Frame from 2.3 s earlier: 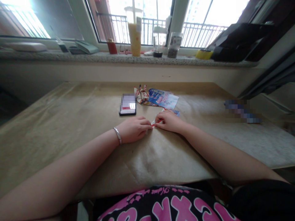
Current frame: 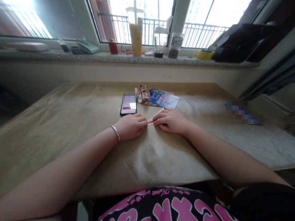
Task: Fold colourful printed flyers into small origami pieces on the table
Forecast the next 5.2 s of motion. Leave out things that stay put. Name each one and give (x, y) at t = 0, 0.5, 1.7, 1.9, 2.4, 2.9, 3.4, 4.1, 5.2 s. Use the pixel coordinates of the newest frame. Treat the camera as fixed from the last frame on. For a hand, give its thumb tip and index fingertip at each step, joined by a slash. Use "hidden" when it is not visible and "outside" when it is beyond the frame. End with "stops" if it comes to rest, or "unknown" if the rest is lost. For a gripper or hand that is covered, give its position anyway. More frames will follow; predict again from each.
right hand: (160, 125)/(155, 127) (160, 125)/(156, 127) (161, 123)/(159, 125) (164, 122)/(162, 125) (166, 122)/(164, 125) (169, 122)/(168, 125) (176, 121)/(173, 124) (168, 124)/(164, 126) (170, 119)/(170, 118)

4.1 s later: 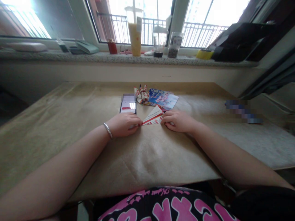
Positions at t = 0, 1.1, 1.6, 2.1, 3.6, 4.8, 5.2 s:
folded red and white colourful flyer: (156, 116) (157, 117) (153, 120) (153, 121) (153, 125) (151, 122) (149, 117)
left hand: (137, 127)/(140, 127) (138, 127)/(141, 129) (141, 127)/(147, 126) (143, 133)/(150, 127) (146, 135)/(148, 113) (135, 125)/(134, 126) (131, 124)/(129, 125)
right hand: (168, 123)/(163, 125) (169, 119)/(169, 118) (164, 122)/(160, 117) (165, 116)/(163, 118) (161, 132)/(154, 119) (165, 128)/(161, 127) (164, 123)/(166, 124)

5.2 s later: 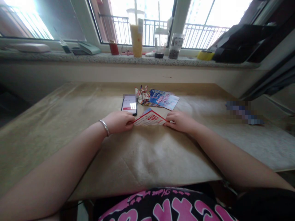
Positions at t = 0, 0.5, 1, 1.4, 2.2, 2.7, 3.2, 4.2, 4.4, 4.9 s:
left hand: (132, 124)/(130, 126) (139, 123)/(133, 123) (133, 125)/(132, 124) (131, 121)/(131, 123) (141, 131)/(145, 129) (144, 135)/(148, 133) (147, 135)/(142, 133) (145, 124)/(140, 126) (144, 123)/(140, 125) (143, 122)/(140, 123)
right hand: (165, 124)/(166, 125) (160, 124)/(164, 120) (165, 122)/(165, 121) (166, 124)/(166, 124) (164, 130)/(162, 128) (160, 132)/(154, 133) (160, 129)/(157, 131) (159, 127)/(156, 127) (158, 126)/(155, 127) (158, 126)/(154, 125)

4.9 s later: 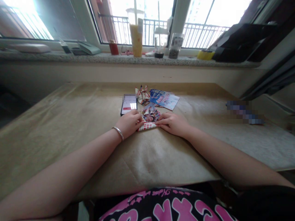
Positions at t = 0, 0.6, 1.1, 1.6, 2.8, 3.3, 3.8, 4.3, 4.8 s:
left hand: (144, 122)/(140, 123) (143, 122)/(142, 122) (143, 125)/(141, 128) (148, 127)/(145, 128) (149, 130)/(153, 125) (149, 131)/(151, 127) (148, 132)/(155, 127) stops
right hand: (158, 126)/(154, 125) (158, 126)/(154, 125) (158, 126)/(154, 125) (158, 126)/(153, 124) (162, 125)/(161, 126) (161, 126)/(157, 128) (161, 127)/(156, 128) (162, 127)/(160, 129) (167, 126)/(165, 129)

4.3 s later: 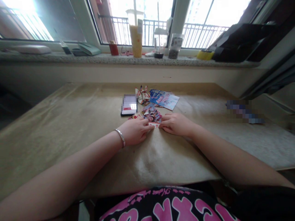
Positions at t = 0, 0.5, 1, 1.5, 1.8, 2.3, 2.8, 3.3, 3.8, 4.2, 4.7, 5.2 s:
left hand: (146, 133)/(154, 128) (146, 133)/(155, 128) (146, 133)/(155, 128) (146, 133)/(155, 128) (146, 133)/(155, 128) (148, 131)/(155, 128) (150, 132)/(156, 128) (147, 132)/(154, 130) (143, 129)/(150, 133) (139, 128)/(146, 134) (134, 128)/(142, 135) (130, 128)/(137, 136)
right hand: (162, 127)/(160, 129) (166, 126)/(165, 129) (173, 124)/(170, 127) (176, 124)/(173, 127) (177, 123)/(174, 125) (163, 126)/(159, 129) (161, 127)/(157, 130) (161, 127)/(157, 129) (162, 127)/(158, 130) (162, 127)/(158, 130) (162, 127)/(159, 130) (167, 127)/(164, 130)

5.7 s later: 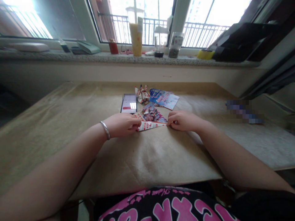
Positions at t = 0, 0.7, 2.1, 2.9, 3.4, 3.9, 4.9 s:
folded red and white colourful flyer: (150, 118) (151, 117) (160, 117) (159, 120) (155, 121) (153, 120) (153, 118)
left hand: (135, 128)/(139, 128) (145, 132)/(152, 132) (148, 135)/(155, 128) (144, 129)/(148, 123) (143, 126)/(145, 118) (146, 130)/(150, 123) (147, 129)/(148, 120)
right hand: (173, 124)/(169, 127) (170, 117)/(166, 115) (168, 111)/(168, 104) (169, 115)/(169, 115) (168, 118)/(171, 119) (166, 117)/(169, 119) (166, 125)/(161, 122)

